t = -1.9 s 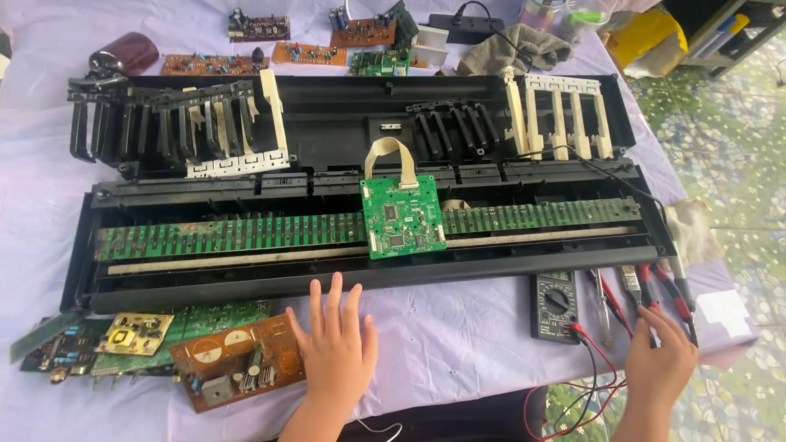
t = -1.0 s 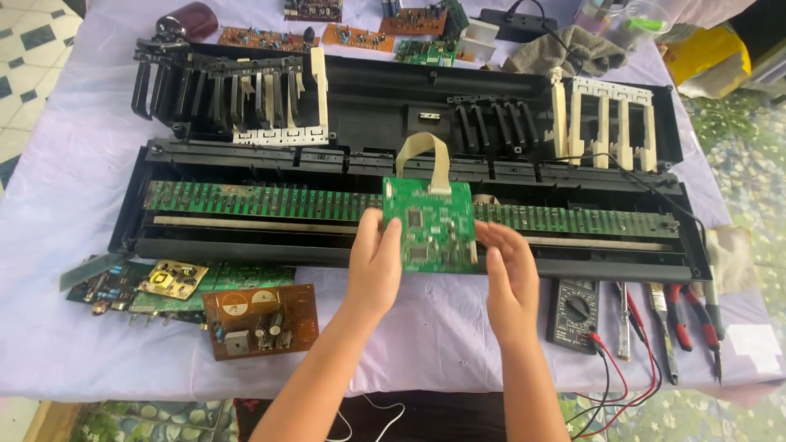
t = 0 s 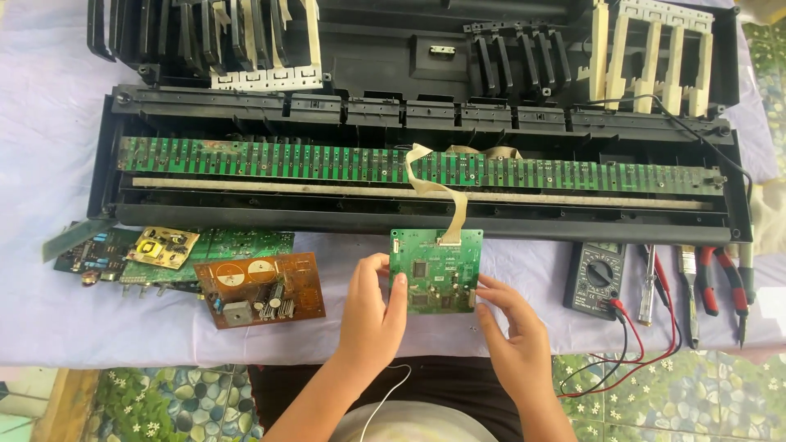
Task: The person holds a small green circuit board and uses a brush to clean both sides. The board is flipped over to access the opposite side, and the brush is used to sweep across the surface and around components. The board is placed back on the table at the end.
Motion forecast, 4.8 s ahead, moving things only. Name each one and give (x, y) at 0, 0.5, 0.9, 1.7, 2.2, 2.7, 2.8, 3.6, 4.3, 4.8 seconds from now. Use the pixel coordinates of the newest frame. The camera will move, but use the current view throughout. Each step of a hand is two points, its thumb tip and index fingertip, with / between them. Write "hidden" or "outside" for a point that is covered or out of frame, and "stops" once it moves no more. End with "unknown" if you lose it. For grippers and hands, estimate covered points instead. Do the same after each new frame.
small green circuit board with ribbon cable: (436, 270) (436, 249) (427, 250) (427, 252) (435, 260) (436, 256) stops
black-handled brush: (690, 293) (690, 293) (690, 293) (704, 294) (540, 305) (426, 308) (416, 311) (477, 327) (529, 317) (415, 324)
left hand: (399, 279)/(394, 262) (399, 257)/(391, 241) (396, 261)/(382, 245) (396, 259)/(381, 245) (389, 256)/(391, 245) (388, 252)/(394, 248) (389, 252)/(393, 246) (386, 252)/(392, 252) stops
right hand: (482, 308)/(474, 298) (478, 294)/(469, 280) (471, 305)/(460, 274) (709, 321)/(707, 305) (564, 343)/(562, 344) (443, 350)/(425, 345) (436, 361)/(413, 357) (494, 339)/(495, 340) (550, 333)/(547, 334) (432, 355)/(416, 350)

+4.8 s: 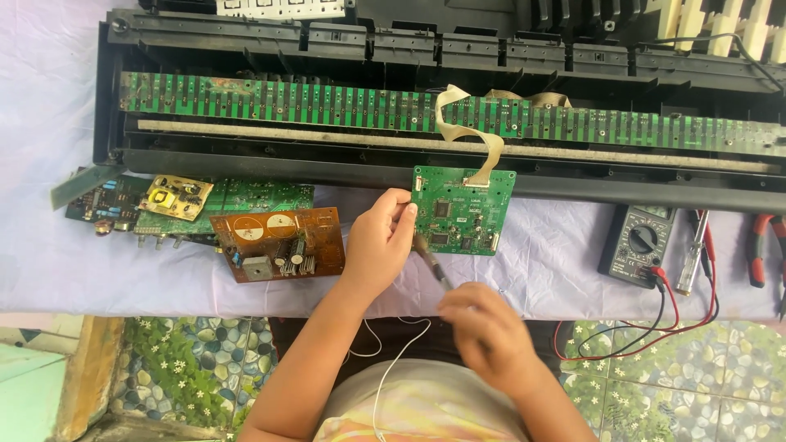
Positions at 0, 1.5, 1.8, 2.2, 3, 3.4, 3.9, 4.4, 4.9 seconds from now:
black-handled brush: (448, 289) (514, 268) (510, 269) (515, 291) (481, 275) (468, 296) (509, 261) (478, 247) (502, 254)
left hand: (411, 209)/(414, 213) (415, 214)/(416, 210) (414, 214)/(417, 211) (413, 216)/(416, 211) (419, 221)/(422, 218) (421, 221)/(420, 215) (414, 216)/(417, 213) stops
right hand: (463, 320)/(447, 314) (535, 287)/(515, 294) (527, 291)/(505, 302) (519, 292)/(506, 294) (481, 289)/(450, 310) (462, 292)/(440, 305) (517, 269)/(498, 288) (490, 269)/(472, 285) (489, 272)/(461, 283)

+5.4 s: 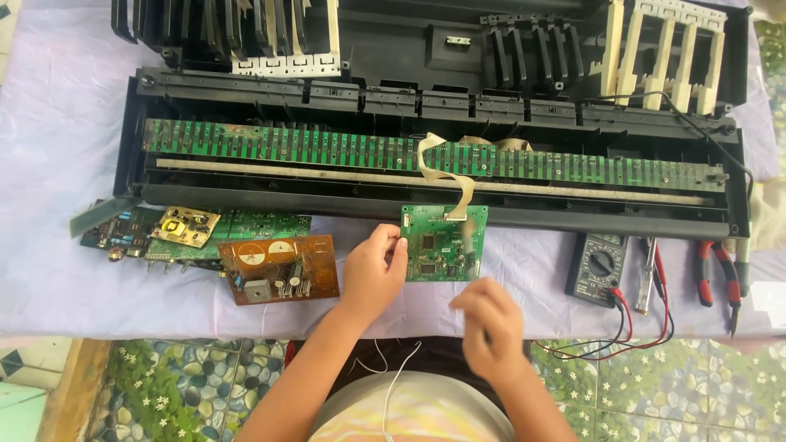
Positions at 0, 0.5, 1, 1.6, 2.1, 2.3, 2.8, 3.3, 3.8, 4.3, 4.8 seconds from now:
black-handled brush: (474, 281) (490, 293) (466, 282) (446, 265) (443, 273) (451, 263) (475, 276) (456, 270) (464, 285) (485, 278) (516, 284)
right hand: (476, 301)/(454, 308) (494, 315)/(470, 322) (468, 327)/(450, 311) (457, 289)/(440, 289) (455, 305)/(438, 302) (464, 298)/(448, 291) (488, 306)/(467, 299) (472, 299)/(449, 297) (472, 316)/(461, 309) (482, 309)/(473, 305) (529, 294)/(511, 296)

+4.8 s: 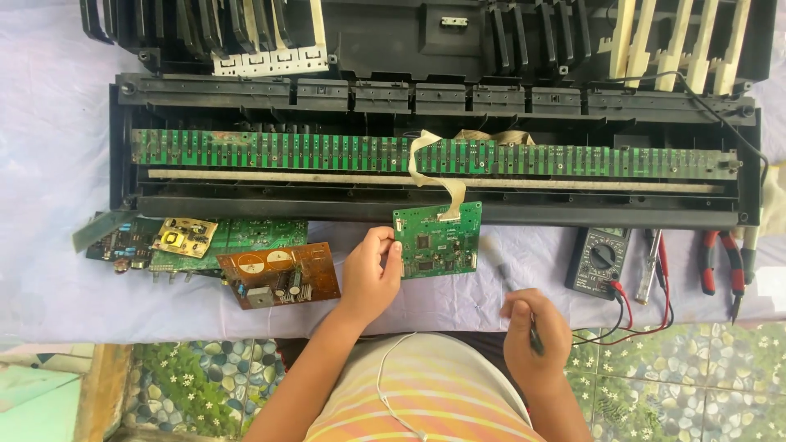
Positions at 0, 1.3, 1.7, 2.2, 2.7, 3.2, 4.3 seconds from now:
small green circuit board with ribbon cable: (437, 241) (454, 304) (453, 302) (464, 276) (447, 275) (447, 272) (431, 258)
black-handled brush: (512, 293) (500, 315) (486, 291) (509, 277) (495, 269) (481, 261) (485, 275)
left hand: (396, 245)/(397, 242) (449, 278)/(460, 266) (470, 291)/(475, 272) (386, 263)/(406, 247) (393, 268)/(403, 242) (411, 259)/(417, 229) (406, 257)/(408, 227)
right hand: (524, 305)/(507, 304) (470, 312)/(463, 270) (450, 292)/(488, 231) (468, 279)/(484, 251) (451, 274)/(475, 255) (443, 269)/(479, 263) (450, 263)/(483, 277)

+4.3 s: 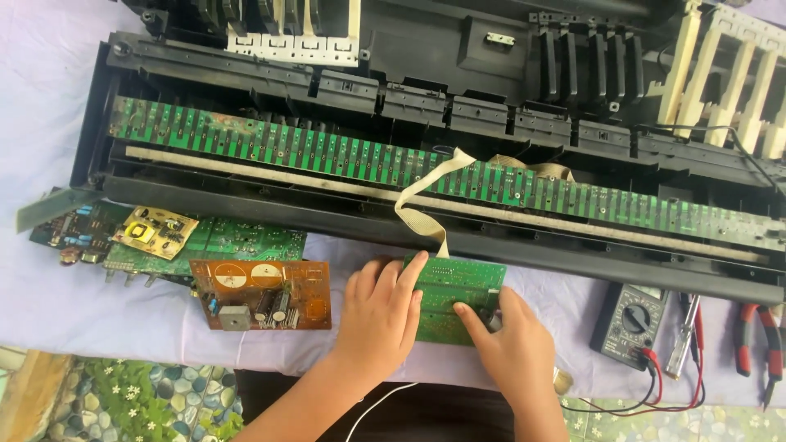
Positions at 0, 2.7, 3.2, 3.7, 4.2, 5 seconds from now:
small green circuit board with ribbon cable: (453, 301) (483, 226) (483, 226) (483, 226) (471, 348) (465, 332)
black-handled brush: (501, 325) hidden hidden hidden hidden outside

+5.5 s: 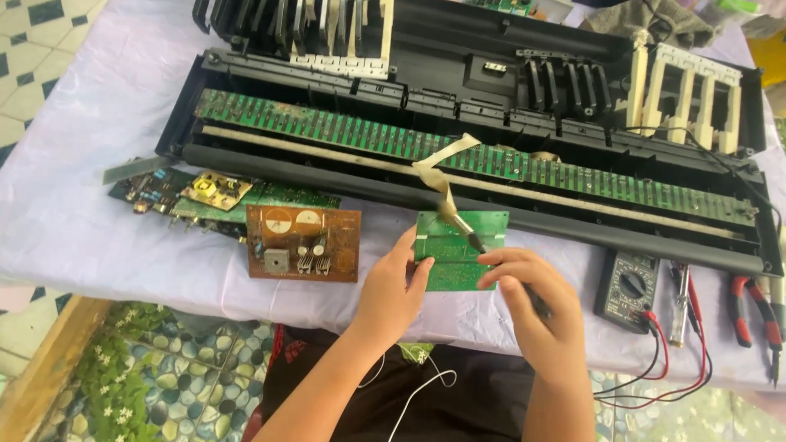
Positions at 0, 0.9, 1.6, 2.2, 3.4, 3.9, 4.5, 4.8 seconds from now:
black-handled brush: (494, 262) (539, 259) (485, 266) (488, 275) (533, 279) (525, 272) (540, 269) (521, 268)
left hand: (429, 262)/(425, 227) (427, 265)/(429, 224) (427, 262)/(430, 234) (428, 267)/(429, 231) (421, 255)/(437, 238) (420, 255)/(431, 235) (422, 253)/(431, 235) (423, 257)/(431, 243)
right hand: (509, 276)/(487, 283) (578, 261)/(557, 262) (521, 283)/(500, 284) (498, 312)/(475, 295) (566, 315)/(530, 308) (586, 316)/(544, 314) (581, 300)/(563, 323) (575, 307)/(535, 323)

